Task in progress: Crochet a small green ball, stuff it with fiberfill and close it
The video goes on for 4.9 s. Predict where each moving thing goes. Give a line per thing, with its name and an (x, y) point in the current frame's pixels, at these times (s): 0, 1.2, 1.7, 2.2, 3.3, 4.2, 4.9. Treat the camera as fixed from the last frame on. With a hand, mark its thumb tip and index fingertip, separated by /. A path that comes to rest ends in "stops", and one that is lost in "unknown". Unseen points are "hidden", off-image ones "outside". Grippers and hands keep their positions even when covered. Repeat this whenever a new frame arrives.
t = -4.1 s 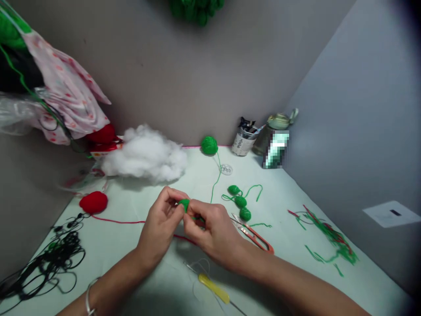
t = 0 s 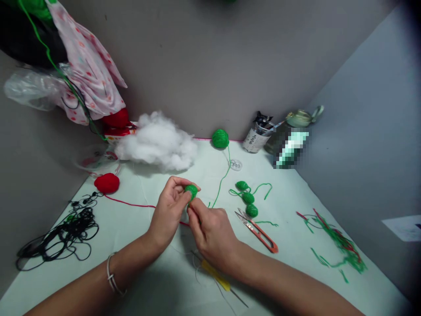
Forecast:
small green crochet ball in progress: (191, 191) (189, 183) (194, 187) (195, 190) (192, 197) (194, 204) (185, 217)
left hand: (195, 189)/(190, 186) (195, 184)/(189, 178) (200, 189)/(194, 182) (201, 189)/(191, 187) (200, 200)/(195, 196) (199, 204)/(200, 206) (194, 214)/(195, 213)
right hand: (191, 211)/(185, 217) (200, 190)/(196, 193) (197, 185)/(198, 195) (201, 194)/(203, 207) (199, 206)/(199, 213) (201, 202)/(200, 209) (228, 286)/(216, 283)

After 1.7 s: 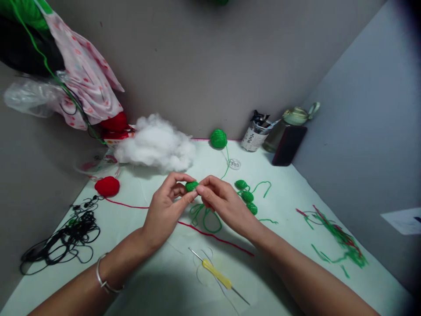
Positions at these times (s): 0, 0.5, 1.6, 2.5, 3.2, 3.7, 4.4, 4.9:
small green crochet ball in progress: (192, 187) (193, 190) (190, 197) (193, 204) (184, 217) outside outside outside
yellow-handled crochet hook: (217, 274) (217, 274) (217, 274) (217, 274) (213, 274) outside (291, 250) (298, 161)
green working yarn strand: (210, 219) (210, 219) (210, 219) (210, 219) (210, 219) (210, 219) (219, 268) (221, 234)
left hand: (198, 189)/(192, 183) (199, 189)/(190, 187) (199, 200)/(194, 196) (198, 204)/(199, 206) (192, 214)/(194, 212) outside outside outside
right hand: (195, 185)/(196, 195) (199, 194)/(202, 207) (198, 206)/(198, 213) (200, 202)/(199, 209) (229, 284)/(217, 282) (286, 297)/(268, 303) (262, 237)/(256, 227) (277, 151)/(272, 149)

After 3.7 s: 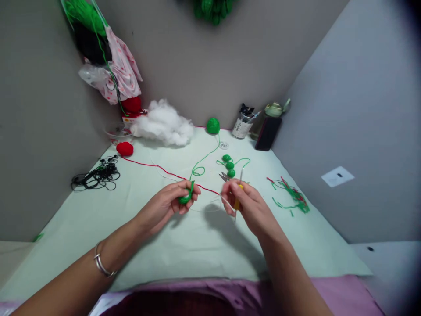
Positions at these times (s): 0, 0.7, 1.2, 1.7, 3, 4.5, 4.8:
small green crochet ball in progress: (185, 198) (153, 245) (150, 251) (155, 254) (182, 260) (176, 254) (181, 253)
yellow-handled crochet hook: (238, 197) (238, 162) (264, 136) hidden (201, 271) (215, 249) (218, 241)
green working yarn strand: (198, 170) (201, 187) (207, 184) (198, 201) (207, 209) stops
left hand: (192, 192)/(199, 193) (166, 229)/(171, 233) (165, 237)/(172, 234) (169, 242)/(175, 236) (191, 243)/(195, 244) (193, 234)/(182, 249) (198, 232)/(190, 249)
right hand: (231, 181)/(225, 193) (225, 160)/(225, 161) (251, 128)/(249, 129) unknown

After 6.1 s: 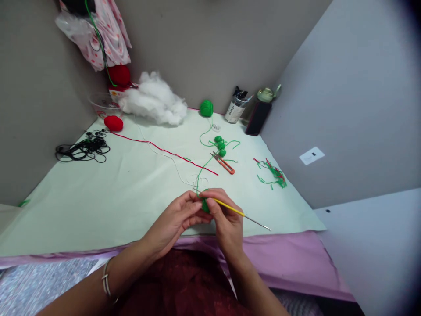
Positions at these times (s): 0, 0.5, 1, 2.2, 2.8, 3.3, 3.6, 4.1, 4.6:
small green crochet ball in progress: (206, 205) (231, 212) (218, 202) (208, 183) (212, 196) (209, 202) (207, 202) (207, 207) (208, 209)
yellow-handled crochet hook: (229, 207) (250, 199) (241, 193) (239, 196) (256, 201) (256, 201) (252, 196) (251, 194) (247, 196)
green working yarn strand: (199, 175) (199, 211) (178, 206) (192, 169) (198, 174) (199, 179) (196, 178) (197, 184) (198, 184)
left hand: (204, 201)/(201, 204) (195, 187)/(196, 199) (170, 153)/(166, 168) (210, 194)/(195, 157) (218, 203)/(201, 159) (213, 210)/(208, 167) (210, 210)/(203, 164) (206, 212)/(219, 178) (209, 214)/(206, 161)
right hand: (208, 197)/(202, 196) (232, 194)/(225, 196) (220, 190)/(214, 190) (218, 182)/(212, 177) (230, 190)/(227, 185) (227, 194)/(223, 192) (229, 192)/(224, 192) (233, 193)/(228, 194) (227, 200)/(218, 199)

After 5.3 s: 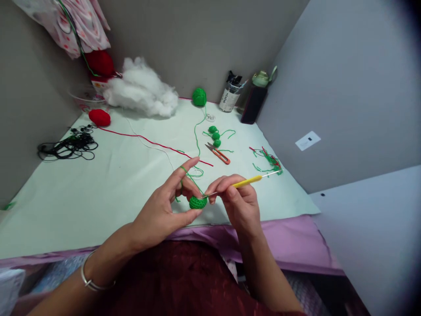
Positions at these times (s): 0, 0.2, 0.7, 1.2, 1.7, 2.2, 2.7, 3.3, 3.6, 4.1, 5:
small green crochet ball in progress: (198, 202) (198, 204) (196, 203) (194, 198) (185, 190) (181, 190) (188, 190) (189, 197) (189, 205) (196, 201) (197, 204)
yellow-handled crochet hook: (246, 182) (247, 181) (244, 187) (243, 205) (224, 209) (216, 218) (209, 227) (236, 201) (241, 195) (232, 219) (237, 189)
green working yarn strand: (190, 177) (192, 179) (193, 179) (191, 175) (178, 170) (173, 172) (183, 176) (184, 179) (188, 182) (187, 177) (188, 181)
left hand: (202, 207)/(201, 157) (200, 210)/(203, 160) (197, 208)/(206, 164) (195, 206)/(197, 161) (192, 196)/(186, 156) (187, 195)/(179, 158) (193, 195)/(192, 164) (197, 209)/(193, 160) (191, 212)/(199, 168) (197, 200)/(199, 173) (205, 213)/(201, 174)
right hand: (228, 186)/(219, 191) (228, 189)/(218, 195) (219, 195)/(209, 203) (208, 202)/(197, 202) (200, 195)/(194, 197) unknown

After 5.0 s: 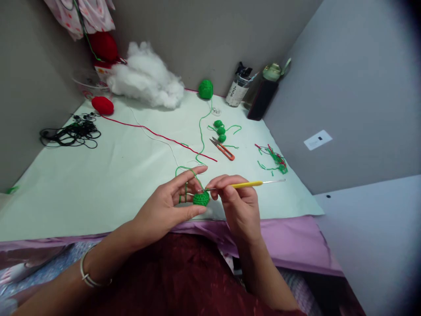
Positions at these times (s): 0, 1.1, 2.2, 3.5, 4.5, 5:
yellow-handled crochet hook: (245, 185) (242, 230) (230, 232) (252, 185) (252, 193) (224, 236)
green working yarn strand: (193, 174) (192, 176) (200, 181) stops
left hand: (210, 207)/(207, 167) (207, 199)/(204, 170) (207, 196)/(211, 177) (210, 211)/(214, 182) (210, 210)/(210, 180) (205, 194)/(211, 177)
right hand: (224, 186)/(216, 188) (211, 204)/(200, 201) (212, 200)/(203, 194) (228, 192)/(219, 195) (224, 196)/(214, 197) (210, 205)/(202, 203)

